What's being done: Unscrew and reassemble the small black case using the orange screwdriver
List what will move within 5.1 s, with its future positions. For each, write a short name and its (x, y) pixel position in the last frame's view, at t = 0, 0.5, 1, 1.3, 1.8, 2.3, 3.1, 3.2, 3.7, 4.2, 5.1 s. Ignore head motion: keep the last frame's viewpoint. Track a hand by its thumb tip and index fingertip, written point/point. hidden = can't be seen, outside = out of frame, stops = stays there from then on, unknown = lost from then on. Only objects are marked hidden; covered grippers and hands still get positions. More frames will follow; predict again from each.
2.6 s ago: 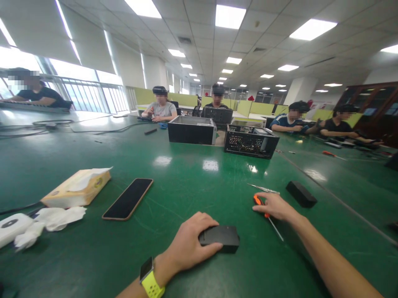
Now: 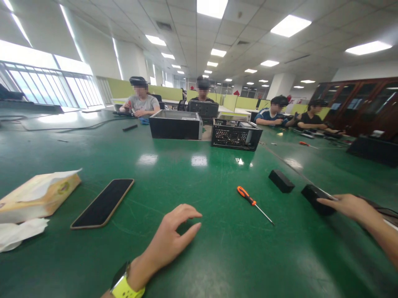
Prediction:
orange-handled screwdriver: (253, 203) (253, 203) (253, 203) (253, 203) (253, 203) (234, 202) (229, 195) (228, 200) (223, 205) (259, 183) (231, 221)
thin silver tester screwdriver: hidden hidden (277, 180) (243, 205) (263, 187) hidden hidden hidden hidden (244, 195) (238, 245)
small black case: (281, 180) (281, 180) (279, 178) (224, 205) (199, 240) (204, 235) (202, 233) (201, 233) (199, 234) (204, 231) (206, 229)
left hand: (198, 223)/(203, 220) (199, 224)/(203, 222) (204, 235)/(208, 226) (213, 242)/(207, 200) (210, 252)/(211, 232) (216, 248)/(214, 227) (216, 248)/(215, 226) (218, 247)/(215, 227) (218, 248)/(215, 227) (217, 245)/(215, 226) (218, 242)/(215, 228)

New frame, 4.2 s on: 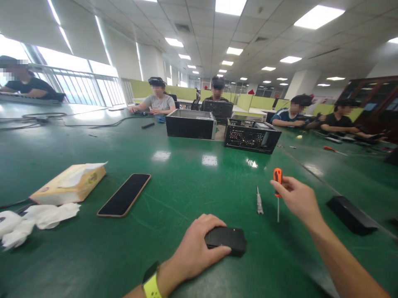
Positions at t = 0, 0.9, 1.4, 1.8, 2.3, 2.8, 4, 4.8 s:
orange-handled screwdriver: (278, 190) (247, 228) (247, 228) (247, 228) (247, 228) (247, 228) (247, 228) (238, 221)
thin silver tester screwdriver: (259, 201) (253, 255) (256, 244) (254, 247) (259, 261) (268, 214) hidden (244, 194)
small black case: (351, 215) (351, 215) (351, 215) (351, 215) (351, 215) (351, 215) hidden (221, 236)
small black case: (226, 240) (226, 237) (227, 236) (224, 242) (219, 238) (257, 215) (310, 189) (310, 189)
left hand: (230, 251)/(228, 231) (231, 249)/(229, 233) (229, 246)/(228, 231) (228, 246)/(226, 234) (226, 245)/(223, 226) (217, 229)/(210, 196) (231, 259)/(232, 222) (225, 248)/(217, 227)
right hand: (270, 186)/(271, 187) (260, 255)/(266, 265) (257, 250)/(259, 261) (249, 255)/(262, 269) (253, 263)/(263, 283) (265, 220)/(270, 221) unknown

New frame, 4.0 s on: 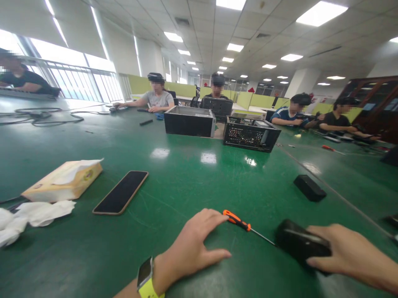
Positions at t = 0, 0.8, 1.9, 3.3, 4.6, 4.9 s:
orange-handled screwdriver: (246, 226) (236, 220) (246, 195) (243, 212) (276, 219) (276, 219)
thin silver tester screwdriver: hidden (244, 193) (244, 193) (244, 193) (253, 232) (231, 246)
left hand: (228, 258)/(231, 221) (223, 246)/(215, 226) (222, 251)/(219, 224) (224, 250)/(220, 225) (217, 240)/(215, 223) (213, 244)/(217, 230)

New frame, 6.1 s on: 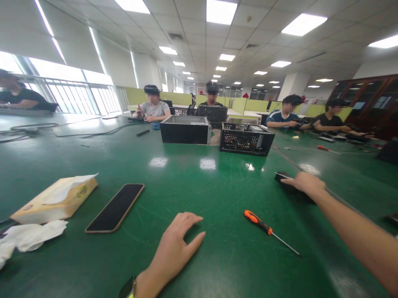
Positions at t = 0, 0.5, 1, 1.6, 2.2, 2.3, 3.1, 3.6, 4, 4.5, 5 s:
orange-handled screwdriver: (268, 229) (268, 229) (262, 216) (257, 204) (231, 202) (228, 202) (221, 211) (221, 211) (221, 216) (233, 205) (233, 205)
thin silver tester screwdriver: (285, 176) (322, 182) (242, 210) (249, 196) (249, 196) (249, 196) (249, 196) (249, 196) (249, 196) (249, 196) (240, 239)
small black case: (304, 195) (313, 188) (207, 249) (206, 241) (206, 240) (206, 240) (205, 241) (206, 241) stops
left hand: (201, 233)/(204, 222) (203, 235)/(208, 225) (215, 267)/(213, 240) (213, 249)/(214, 232) (213, 249)/(214, 232) (212, 249)/(213, 232) (213, 251)/(214, 233) (213, 251)/(214, 233) (213, 251)/(214, 232) (214, 250)/(214, 235) (214, 247)/(214, 234)
right hand: (281, 178)/(295, 182) (316, 186)/(322, 194) (243, 217)/(240, 217) (258, 193)/(252, 192) (232, 197)/(239, 188) (229, 199)/(235, 190) (224, 205)/(223, 196) (223, 205)/(221, 196) (217, 216)/(222, 208) (250, 196)/(252, 195) (241, 242)/(246, 247)

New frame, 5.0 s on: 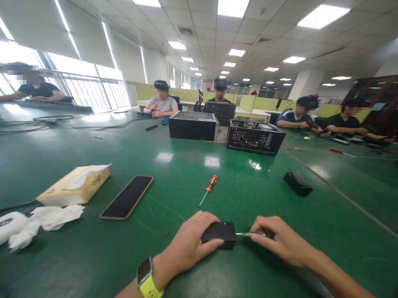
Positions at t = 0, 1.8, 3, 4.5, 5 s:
orange-handled screwdriver: (209, 189) (160, 185) (168, 188) (267, 203) (264, 203)
thin silver tester screwdriver: (250, 234) hidden (251, 191) (225, 200) (225, 200)
small black case: (297, 183) (297, 183) (229, 240) stops
small black case: (218, 234) (344, 212) stops
left hand: (222, 241)/(222, 228) (191, 201)/(186, 189) (229, 253)/(223, 226) (237, 253)/(226, 230) (232, 250)/(229, 228)

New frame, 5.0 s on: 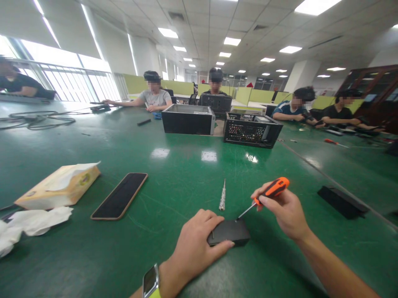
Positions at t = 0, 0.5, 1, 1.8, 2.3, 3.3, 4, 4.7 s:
orange-handled screwdriver: (264, 197) (250, 192) (245, 201) (245, 205) (241, 203) (256, 195) stops
thin silver tester screwdriver: (223, 196) (223, 196) (223, 196) (223, 196) (223, 196) (258, 189) (269, 229) (259, 221)
right hand: (259, 196)/(259, 193) (244, 196)/(243, 193) (238, 201)/(244, 205) (239, 209)/(243, 211) (239, 209)/(234, 204) (256, 193)/(254, 196) (269, 227)/(271, 231) (265, 230)/(262, 218)

